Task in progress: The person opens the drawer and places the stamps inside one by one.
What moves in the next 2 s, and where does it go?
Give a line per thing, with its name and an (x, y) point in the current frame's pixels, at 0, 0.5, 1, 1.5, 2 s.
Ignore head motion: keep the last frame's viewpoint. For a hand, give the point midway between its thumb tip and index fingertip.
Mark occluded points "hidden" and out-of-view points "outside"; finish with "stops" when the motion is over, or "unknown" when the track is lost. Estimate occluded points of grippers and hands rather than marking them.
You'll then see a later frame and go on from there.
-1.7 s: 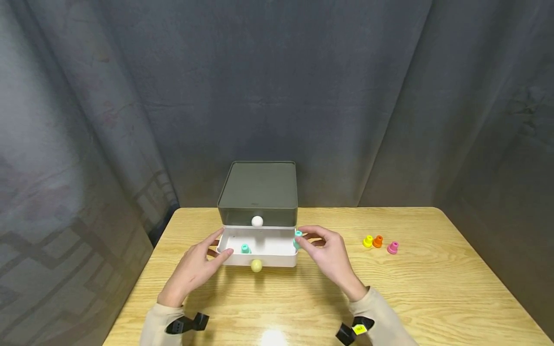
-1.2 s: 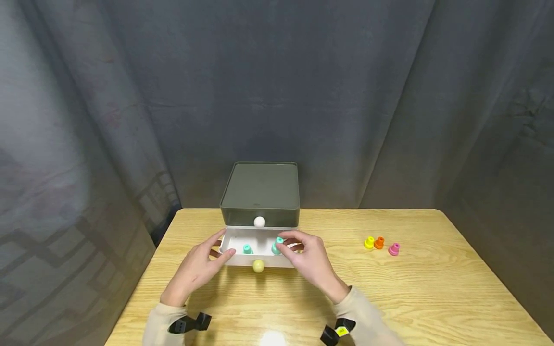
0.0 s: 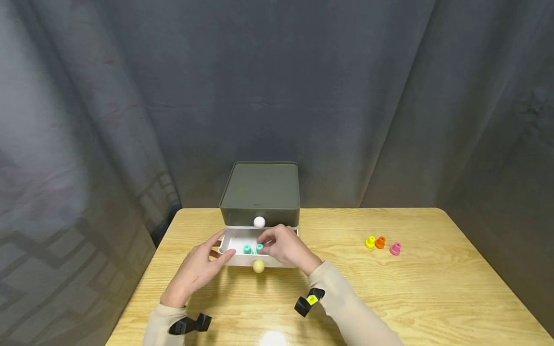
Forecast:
right hand: (259, 252) (259, 250) (266, 242) (280, 236) (301, 231)

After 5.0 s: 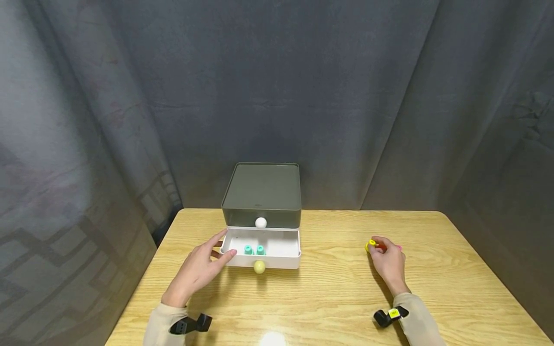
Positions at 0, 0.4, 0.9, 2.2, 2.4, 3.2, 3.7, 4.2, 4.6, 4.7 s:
yellow stamp: (370, 245) (369, 245) (356, 243) (319, 239) (310, 239) (281, 240) (275, 246) stops
right hand: (377, 244) (376, 244) (362, 240) (324, 238) (315, 237) (283, 243) (276, 247) (272, 250) stops

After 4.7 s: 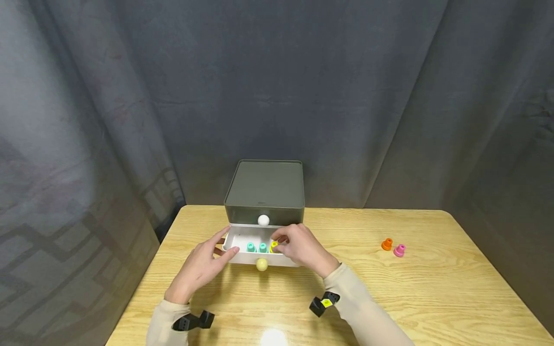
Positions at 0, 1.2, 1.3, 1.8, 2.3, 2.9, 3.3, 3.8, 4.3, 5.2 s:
white drawer with yellow-green knob: (263, 250) (263, 250) (263, 250) (263, 250) (263, 250) (263, 250) (263, 250) (263, 250) (263, 247) (265, 236)
left hand: (235, 238) (233, 238) (233, 238) (233, 238) (231, 236) (251, 264) (263, 274) (263, 271) (263, 267) (266, 247)
right hand: (274, 248) (315, 233) (320, 234) (341, 245) (351, 255) (351, 257) (353, 257) (352, 257) (353, 257) (357, 260)

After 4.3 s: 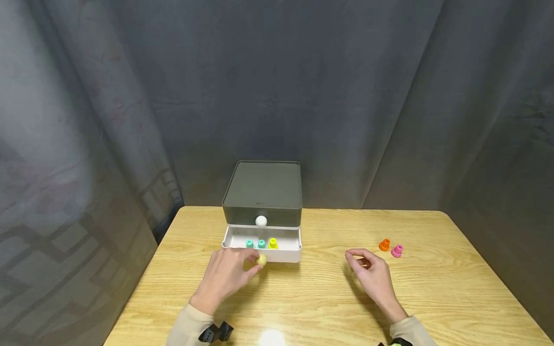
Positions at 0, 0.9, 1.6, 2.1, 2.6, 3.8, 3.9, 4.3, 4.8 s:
white drawer with yellow-green knob: (261, 247) (263, 237) stops
green drawer with dark knob: hidden (267, 249) (267, 249) (267, 249) (265, 248) (263, 260) (263, 262) stops
left hand: (261, 267) (264, 247) (263, 243) (262, 253) (265, 257) (263, 283) (262, 286) (261, 293) (257, 275)
right hand: (351, 257) (355, 260) (355, 263) (357, 264) (359, 267) stops

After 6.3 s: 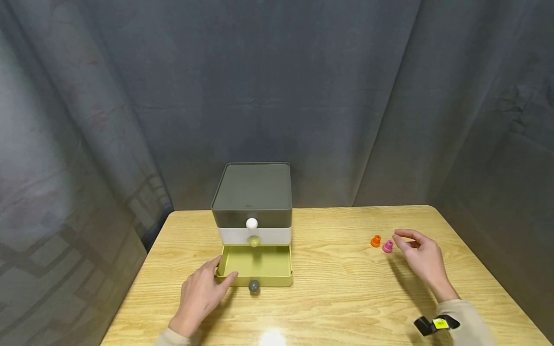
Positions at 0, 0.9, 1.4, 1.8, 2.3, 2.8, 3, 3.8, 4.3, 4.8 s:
pink stamp: (388, 246) (387, 247) (388, 246) (388, 245) (376, 240) (355, 246) (344, 250) (307, 255) (285, 253) (265, 259)
right hand: (400, 237) (397, 245) (397, 246) (396, 244) (381, 240) (361, 246) (349, 249) (310, 255) (288, 255) (268, 261)

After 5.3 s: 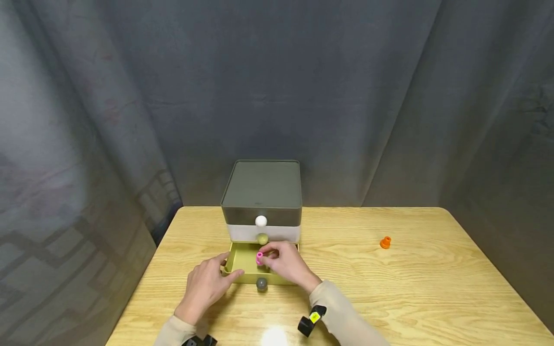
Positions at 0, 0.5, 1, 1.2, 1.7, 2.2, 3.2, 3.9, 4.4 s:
right hand: (260, 260) (253, 267) (256, 262) (260, 260) (272, 254) (290, 251) (330, 249) (370, 241) (396, 238)

